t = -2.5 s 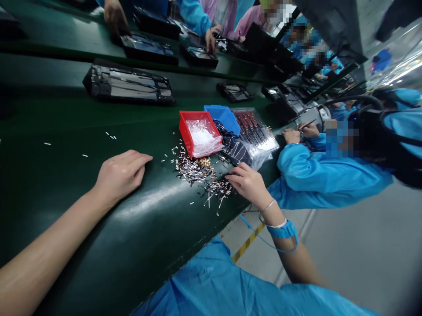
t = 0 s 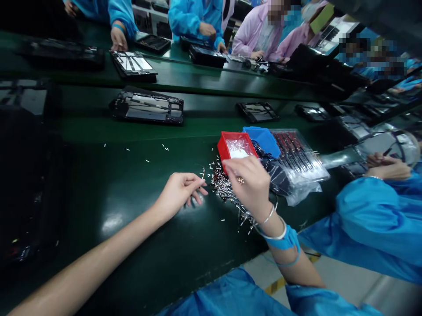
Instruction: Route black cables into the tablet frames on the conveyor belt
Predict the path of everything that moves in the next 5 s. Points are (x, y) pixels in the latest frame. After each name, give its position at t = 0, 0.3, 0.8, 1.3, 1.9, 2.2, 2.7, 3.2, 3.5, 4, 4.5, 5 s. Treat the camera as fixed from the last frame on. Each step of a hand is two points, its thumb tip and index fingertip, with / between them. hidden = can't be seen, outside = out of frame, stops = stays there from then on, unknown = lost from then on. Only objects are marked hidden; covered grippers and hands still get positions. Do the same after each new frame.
tablet frame: (148, 108) (148, 108) (148, 108) (148, 108) (148, 108) (148, 108) (148, 108) (148, 108) (148, 108) (148, 108) (76, 92) (131, 106)
thin black cable: (223, 167) (206, 183) (209, 183) (199, 181) (205, 177) (200, 174) (202, 170) (209, 176) (204, 180) (209, 185) (228, 173) (225, 176)
left hand: (206, 180)/(205, 188) (210, 187)/(213, 191) (211, 187)/(210, 189) (191, 164)/(187, 172) (200, 171)/(197, 186) (202, 172)/(198, 184) (201, 181)/(202, 174) (208, 183)/(205, 186) (206, 183)/(206, 188) (210, 186)/(207, 189) (115, 118)/(104, 111) (146, 129)/(139, 105)
right hand: (229, 166)/(219, 164) (208, 185)/(202, 183) (211, 181)/(204, 182) (206, 184)/(207, 183) (209, 175)/(209, 181) (206, 177)/(202, 176) (206, 178)/(205, 169) (215, 173)/(209, 173) (207, 181)/(203, 182) (216, 181)/(209, 183) (233, 175)/(227, 173) (232, 179)/(227, 177)

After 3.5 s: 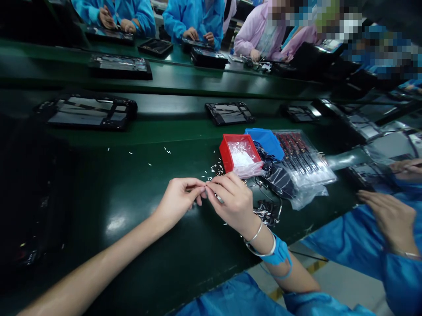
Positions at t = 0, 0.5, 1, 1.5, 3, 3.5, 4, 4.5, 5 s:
tablet frame: (87, 112) (87, 112) (82, 99) (134, 111) hidden (170, 135) (186, 218) stops
thin black cable: (206, 185) (211, 189) (230, 178) (227, 181) (229, 177) (233, 189) (193, 218) (157, 217) (159, 215)
left hand: (208, 188)/(208, 193) (212, 191)/(209, 193) (118, 123)/(108, 116) (148, 133)/(142, 109) unknown
right hand: (209, 185)/(205, 187) (217, 186)/(211, 188) (235, 180)/(229, 178) (234, 183)/(229, 182) (236, 180)/(229, 179) (237, 182)/(231, 186) (192, 217)/(190, 207) (158, 210)/(155, 204) (159, 202)/(162, 202)

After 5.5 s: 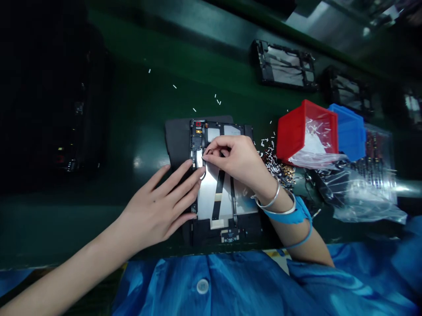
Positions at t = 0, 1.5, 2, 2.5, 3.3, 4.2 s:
tablet frame: (221, 183) hidden outside stops
thin black cable: hidden (298, 197) (345, 218) (326, 206) (311, 173) (288, 161)
right hand: (204, 157)/(206, 158) (303, 197)/(298, 198) (348, 219)/(342, 220) (339, 217)/(340, 216) (325, 178)/(323, 176) (301, 165)/(289, 163)

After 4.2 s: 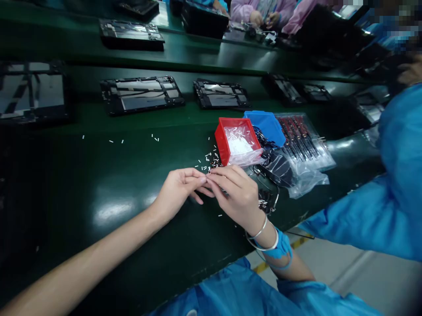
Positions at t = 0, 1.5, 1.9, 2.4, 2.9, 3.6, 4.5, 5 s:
tablet frame: (142, 94) (134, 91) (160, 195) (183, 210) stops
thin black cable: (207, 176) (235, 161) (209, 180) (151, 211) (154, 215) (156, 208) (156, 202) (153, 201)
left hand: (213, 178)/(209, 182) (114, 84)/(117, 87) (169, 248)/(165, 241) (124, 261)/(134, 241) (136, 247)/(147, 229) (154, 251)/(160, 221) (153, 254)/(164, 225) (152, 240)/(160, 209)
right hand: (215, 177)/(208, 178) (240, 165)/(235, 161) (205, 185)/(207, 181) (150, 202)/(151, 196) (154, 200)/(156, 201) (155, 192)/(158, 191) (156, 190)/(158, 191) (165, 185)/(162, 178)

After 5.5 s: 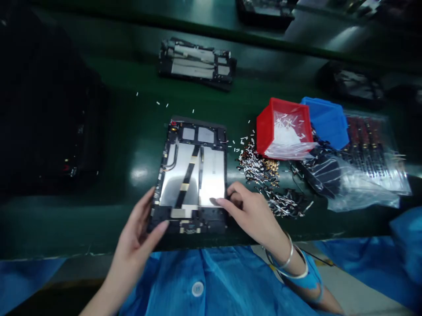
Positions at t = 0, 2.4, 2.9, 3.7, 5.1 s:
tablet frame: (193, 178) (243, 61) stops
thin black cable: hidden (316, 189) (251, 187) (224, 162) (174, 192)
left hand: (167, 218)/(157, 188) (218, 277)/(229, 270) (253, 191)/(234, 204) (228, 167)/(226, 160) (135, 198)/(146, 182)
right hand: (215, 196)/(226, 201) (323, 196)/(320, 198) (263, 187)/(256, 188) (287, 141)/(280, 134) (178, 183)/(182, 180)

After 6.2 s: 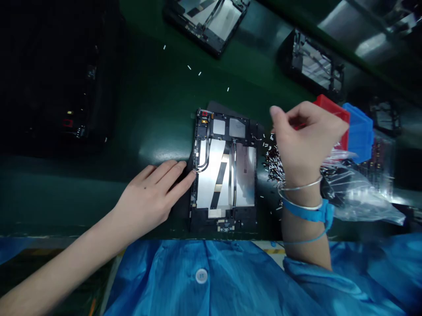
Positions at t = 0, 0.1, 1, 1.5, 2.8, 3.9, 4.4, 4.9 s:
tablet frame: (223, 172) (223, 172) (223, 172) (223, 172) (245, 45) outside stops
tablet frame: (315, 63) (315, 63) (315, 63) (315, 63) (333, 40) (223, 187) (220, 184) (220, 184)
thin black cable: (204, 162) (204, 162) (207, 151) (209, 148) hidden hidden hidden hidden
left hand: (168, 186)/(193, 175) (166, 184)/(192, 175) (171, 184)/(201, 177) (197, 185)/(213, 172) (229, 92)/(250, 84) (225, 243)/(237, 235) unknown
right hand: (270, 111)/(271, 120) (273, 113)/(274, 115) (210, 140)/(213, 142) (217, 136)/(213, 128) (296, 57)/(315, 30) outside/(252, 310) (293, 245)/(282, 243) (326, 209)/(315, 208)

